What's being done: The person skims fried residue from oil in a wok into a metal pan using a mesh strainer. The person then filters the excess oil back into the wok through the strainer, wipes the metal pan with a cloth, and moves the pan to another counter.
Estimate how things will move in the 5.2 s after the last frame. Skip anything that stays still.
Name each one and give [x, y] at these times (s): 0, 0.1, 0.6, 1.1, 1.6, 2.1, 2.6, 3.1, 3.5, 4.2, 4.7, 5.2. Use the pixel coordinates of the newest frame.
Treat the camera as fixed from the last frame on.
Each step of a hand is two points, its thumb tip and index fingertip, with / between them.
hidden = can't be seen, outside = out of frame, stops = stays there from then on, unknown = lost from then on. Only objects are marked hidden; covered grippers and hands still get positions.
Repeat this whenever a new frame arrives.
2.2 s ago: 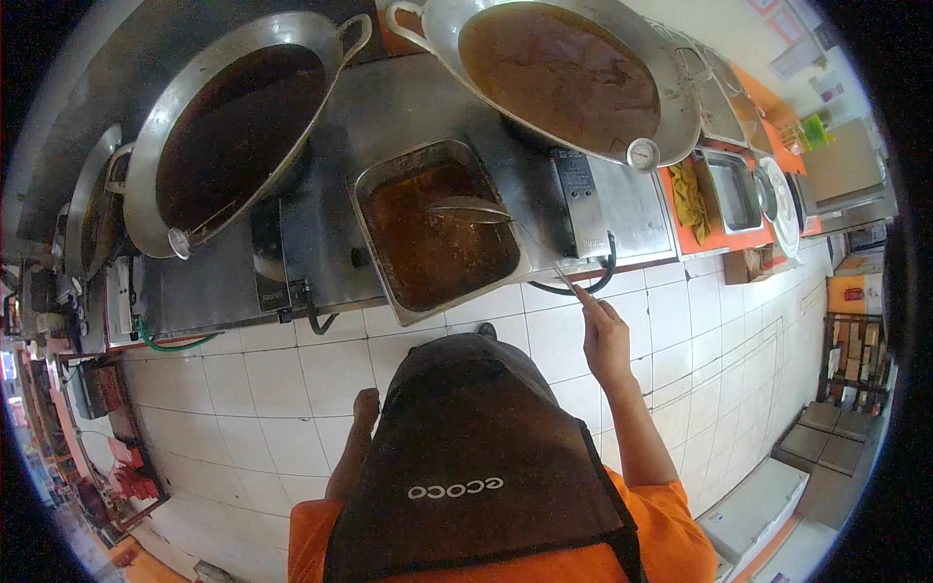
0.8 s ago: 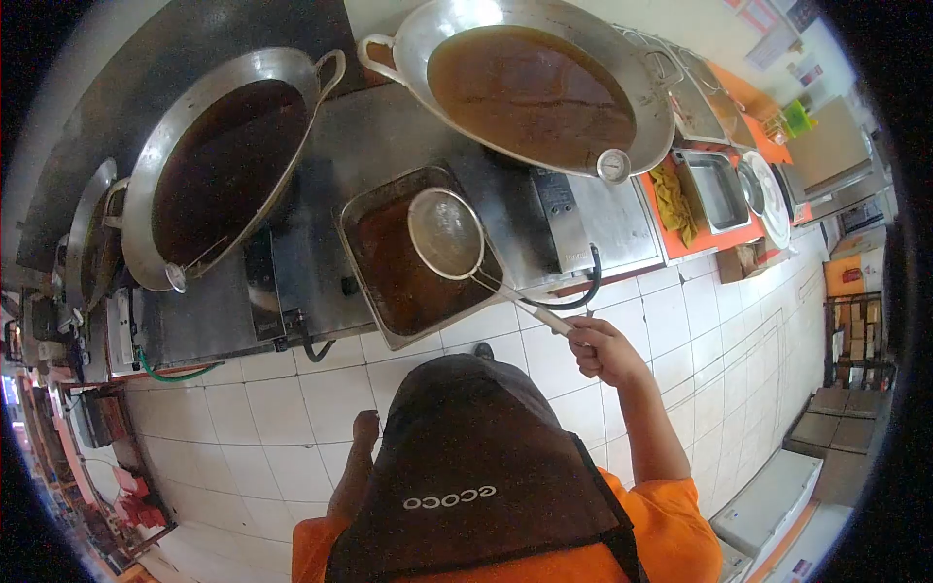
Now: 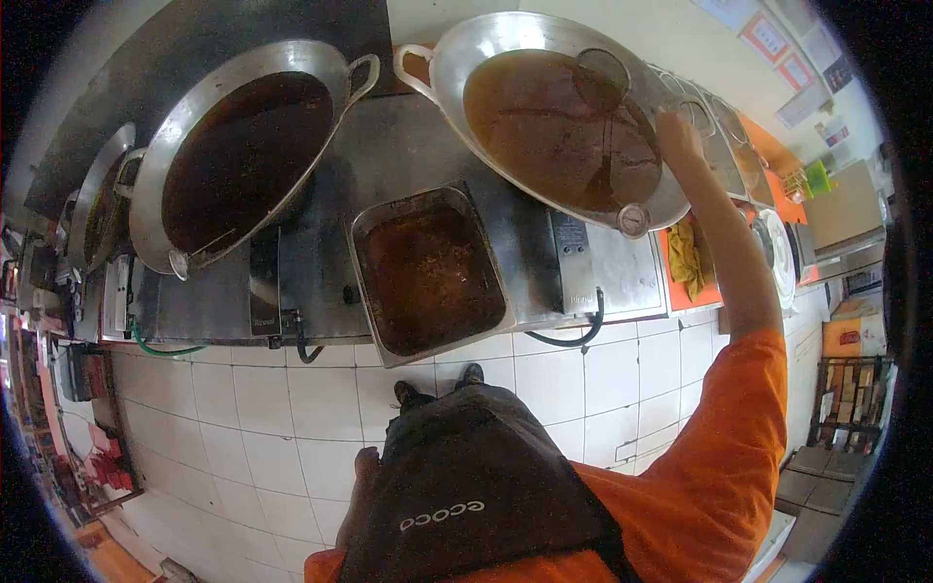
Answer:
long-handled mesh strainer: [602, 80] [588, 82] [525, 106] [505, 135] [599, 112] [646, 138] [585, 155] [521, 155] [517, 118] [482, 119] [438, 265] [438, 260]
left hand: [379, 459]/[376, 459] [380, 461]/[376, 460] [373, 449]/[372, 450] [373, 441]/[370, 444] [374, 442]/[372, 443] [371, 443]/[372, 443] [373, 448]/[372, 448] [372, 446]/[371, 448] [367, 447]/[369, 445] [359, 447]/[344, 436] [338, 440]/[328, 426] [350, 396]/[354, 393]
right hand: [663, 124]/[661, 118] [653, 128]/[649, 119] [621, 158]/[609, 144] [652, 181]/[639, 176] [726, 183]/[713, 172] [702, 189]/[695, 182] [668, 190]/[656, 182] [671, 206]/[653, 192] [671, 202]/[650, 189] [640, 270]/[638, 237] [526, 384]/[522, 361] [525, 377]/[522, 357]

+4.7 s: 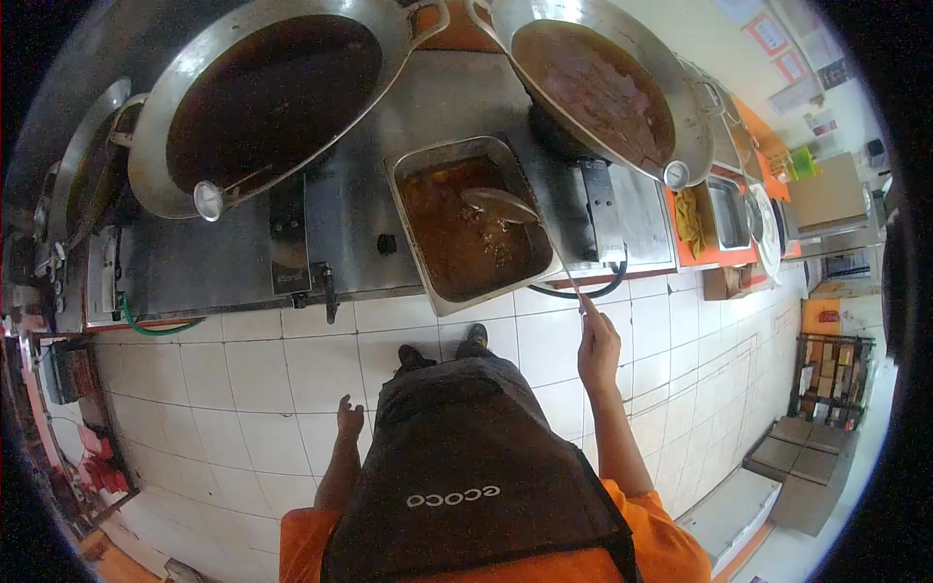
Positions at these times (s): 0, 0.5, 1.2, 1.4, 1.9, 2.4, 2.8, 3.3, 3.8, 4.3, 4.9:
long-handled mesh strainer: [501, 206] [500, 201] [504, 166] [474, 165] [450, 158] [458, 175] [455, 182] [453, 184] [468, 177] [444, 172] [434, 165]
deep metal pan of fried residue: [472, 224] [472, 224] [472, 224] [472, 224] [475, 223] [471, 234] [475, 244] [480, 256] [483, 238] stops
yellow cloth: [688, 217] [688, 217] [688, 217] [688, 217] [688, 217] [688, 217] [688, 217] [688, 217] [688, 217] [689, 211] [603, 308]
left hand: [360, 408]/[347, 394] [395, 352]/[397, 349] [546, 291]/[548, 285] [505, 285]/[507, 279] [443, 281]/[441, 287] [433, 295]/[427, 298] [428, 293]/[428, 302] [426, 295]/[428, 305] [441, 280]/[439, 292] [440, 284]/[441, 293] [433, 282]/[436, 288]
right hand: [591, 320]/[587, 297] [588, 314]/[585, 295] [552, 310]/[546, 290] [560, 309]/[548, 302] [564, 253]/[558, 255] [548, 280]/[545, 286] [541, 290]/[537, 286] [540, 301]/[540, 295] [662, 254]/[663, 249] [684, 240]/[690, 239] [636, 260]/[631, 259]

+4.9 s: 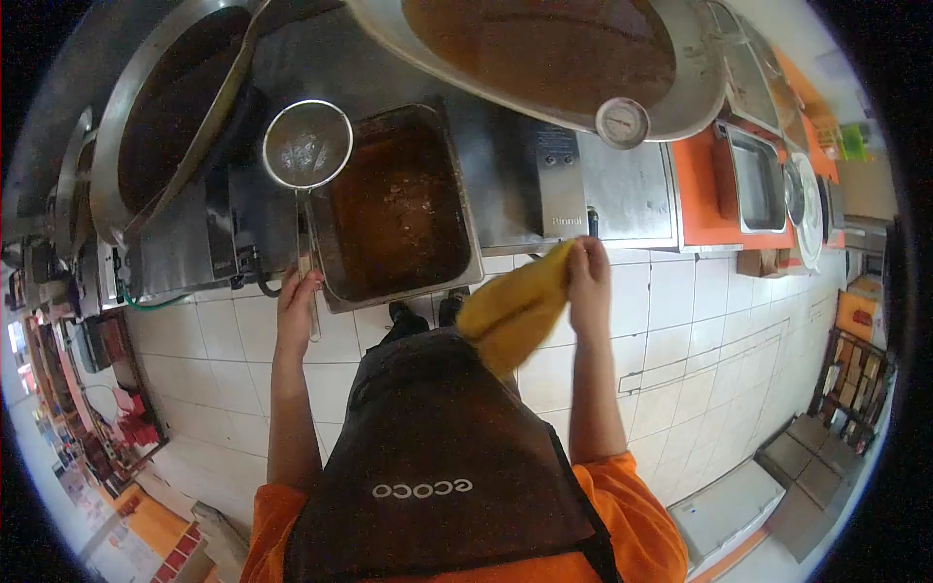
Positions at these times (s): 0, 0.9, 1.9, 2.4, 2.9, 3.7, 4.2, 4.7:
long-handled mesh strainer: [308, 146] [281, 156] [329, 152] [316, 157] [310, 173] [319, 174] [311, 181] [329, 192]
yellow cloth: [516, 310] [486, 217] [511, 291] [510, 424] [453, 315] [361, 344] [381, 299] [341, 315]
left hand: [310, 274]/[321, 277] [300, 291]/[312, 293] [297, 280]/[309, 281] [283, 269]/[294, 264] [280, 286]/[291, 287] [284, 288]/[296, 289] stops
right hand: [579, 247]/[573, 244] [435, 123]/[444, 118] [540, 349]/[540, 344] [543, 406]/[550, 408] [521, 324]/[521, 320] [402, 289]/[409, 286] [420, 280]/[425, 276] [364, 288]/[367, 285]

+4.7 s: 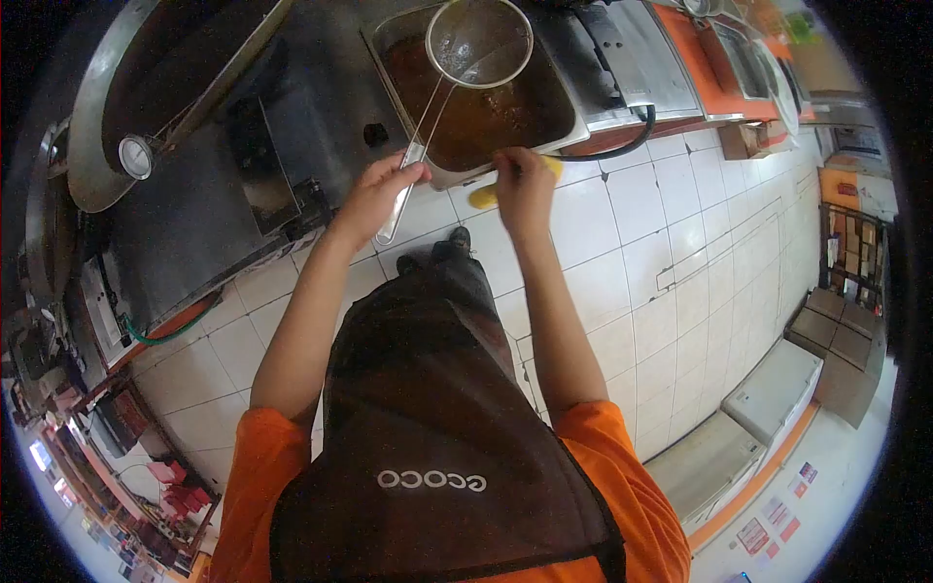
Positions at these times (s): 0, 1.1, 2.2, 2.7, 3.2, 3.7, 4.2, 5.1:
long-handled mesh strainer: [480, 41] [457, 37] [424, 6] outside outside outside outside [429, 22]
yellow cloth: [488, 194] [637, 234] [413, 184] [392, 164] [369, 143] [345, 121] [511, 210] [672, 62]
left hand: [418, 166]/[428, 179] [397, 170]/[409, 171] [362, 167]/[367, 169] [408, 120]/[401, 112] [414, 82]/[408, 84] [408, 92]/[405, 101] [414, 103]/[413, 115] [449, 130]/[450, 154]
right hand: [504, 160]/[506, 157] [657, 240]/[660, 243] [435, 146]/[431, 146] [393, 113]/[398, 101] [334, 47]/[332, 44] [350, 130]/[347, 115] [651, 194]/[642, 184] [702, 88]/[704, 70]

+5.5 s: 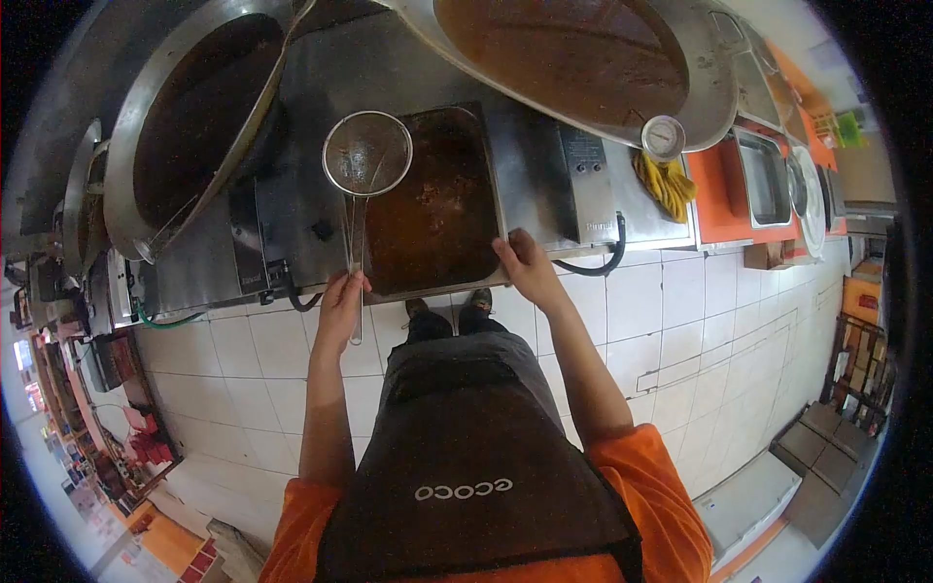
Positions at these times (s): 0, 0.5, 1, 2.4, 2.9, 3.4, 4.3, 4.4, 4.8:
long-handled mesh strainer: [367, 154] [363, 148] [334, 132] hidden outside outside outside outside outside
deep metal pan of fried residue: [429, 203] [426, 213] [398, 249] [586, 59] [669, 38] [707, 44] [735, 58] stops
left hand: [359, 274]/[365, 294] [344, 277]/[351, 297] [257, 329]/[263, 353] outside outside outside/[624, 23] [618, 20]/[646, 54] stops
right hand: [501, 242]/[502, 245] [479, 245]/[492, 262] [479, 311]/[479, 312] [748, 173]/[730, 149] [791, 127]/[777, 112] [831, 97]/[816, 87] unknown

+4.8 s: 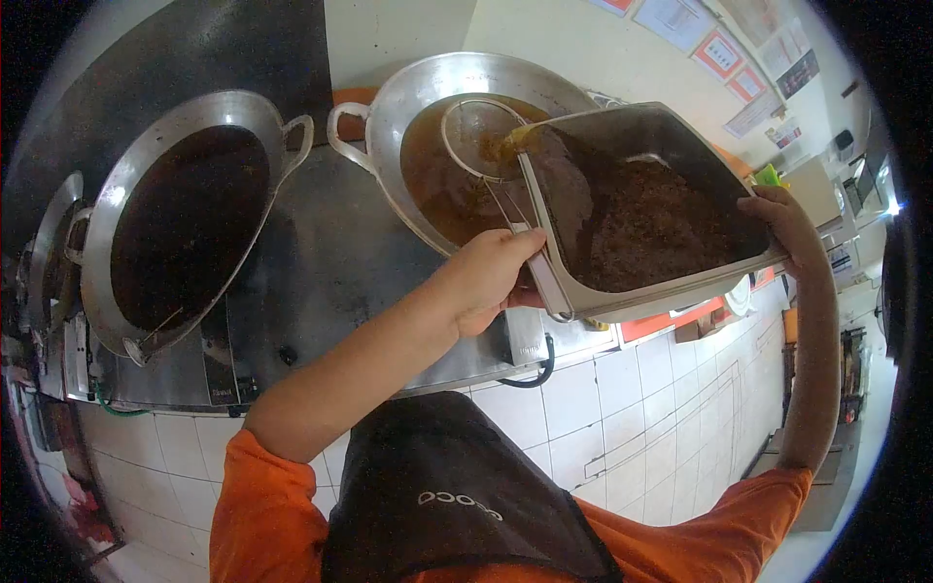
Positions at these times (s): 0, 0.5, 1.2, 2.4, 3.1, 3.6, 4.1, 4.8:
long-handled mesh strainer: [483, 140] [484, 140] [491, 140] [496, 156] [502, 169] [503, 170] stops
deep metal pan of fried residue: [641, 210] [642, 209] [647, 214] [655, 221] [657, 226] [657, 227] [661, 229] [663, 237]
left hand: [544, 230]/[563, 250] [545, 232]/[565, 251] [550, 235]/[568, 252] [555, 249]/[578, 264] [554, 256]/[577, 272] [558, 260]/[581, 274] [557, 262]/[583, 277] [566, 272]/[589, 288]
right hand: [745, 199]/[735, 203] [748, 198]/[739, 204] [751, 205]/[745, 212] [760, 210]/[751, 211] [764, 207]/[756, 211] stops

